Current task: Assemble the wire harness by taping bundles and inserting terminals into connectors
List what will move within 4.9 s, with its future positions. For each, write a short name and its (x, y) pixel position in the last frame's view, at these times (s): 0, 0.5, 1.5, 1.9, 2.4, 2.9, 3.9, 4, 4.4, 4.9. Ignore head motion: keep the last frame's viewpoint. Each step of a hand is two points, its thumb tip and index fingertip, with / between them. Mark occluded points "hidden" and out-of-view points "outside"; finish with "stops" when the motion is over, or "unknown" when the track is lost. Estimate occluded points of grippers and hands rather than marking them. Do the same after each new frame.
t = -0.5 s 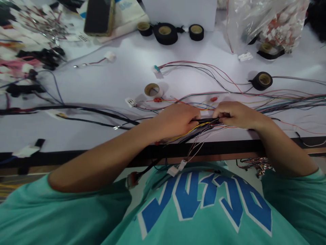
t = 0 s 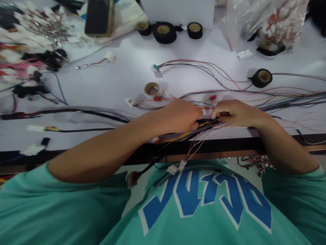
multicolored wire harness with connectors: (205, 123) (202, 121) (205, 115) (205, 114) (197, 118) (189, 117) (187, 115) (187, 113) (184, 115) (185, 124)
left hand: (193, 122)/(190, 122) (193, 121)/(190, 125) (194, 117)/(194, 115) (194, 113)/(196, 112) (176, 118)/(175, 112) (155, 116)/(153, 115) (148, 115)/(149, 118) (141, 106)/(143, 108) (116, 97)/(129, 95) (135, 125)/(138, 136)
right hand: (220, 120)/(213, 123) (215, 121)/(209, 121) (227, 118)/(212, 118) (219, 115)/(211, 114) (214, 119)/(210, 121) (206, 118)/(205, 119) (207, 118)/(209, 117) (207, 117)/(209, 117) (202, 118)/(205, 118) (202, 124)/(203, 125)

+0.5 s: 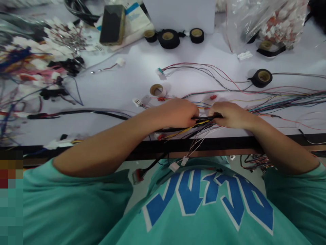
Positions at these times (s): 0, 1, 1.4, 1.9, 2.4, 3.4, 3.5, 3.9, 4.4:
multicolored wire harness with connectors: (203, 120) (206, 115) (206, 113) (198, 118) (190, 117) (188, 114) (188, 113) (185, 114) (186, 123)
left hand: (194, 120)/(191, 124) (195, 117)/(195, 114) (195, 113)/(197, 112) (177, 116)/(177, 112) (159, 115)/(157, 115) (152, 114)/(153, 118) (146, 105)/(148, 108) (124, 97)/(135, 95) (140, 123)/(143, 133)
right hand: (215, 120)/(210, 120) (227, 117)/(212, 117) (219, 114)/(212, 113) (214, 118)/(211, 120) (207, 117)/(206, 118) (207, 117)/(209, 117) (207, 116)/(209, 116) (203, 118)/(206, 118) (202, 123)/(204, 124)

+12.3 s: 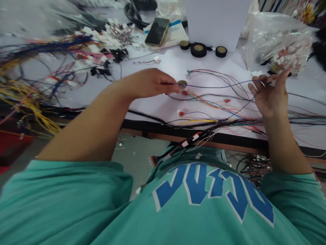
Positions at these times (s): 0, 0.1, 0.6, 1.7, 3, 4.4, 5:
multicolored wire harness with connectors: (214, 124) (213, 125) (213, 125) (203, 127) (196, 125) (200, 125) (215, 124)
left hand: (177, 90)/(177, 92) (160, 92)/(162, 96) (177, 111)/(185, 109) (182, 110)/(185, 109) (177, 111)/(185, 115) (182, 112)/(184, 112) (177, 116)/(180, 112)
right hand: (288, 65)/(269, 82) (286, 64)/(269, 81) (260, 77)/(257, 82) (193, 122)/(192, 126) (193, 115)/(193, 121) (192, 113)/(195, 118) (248, 85)/(255, 88)

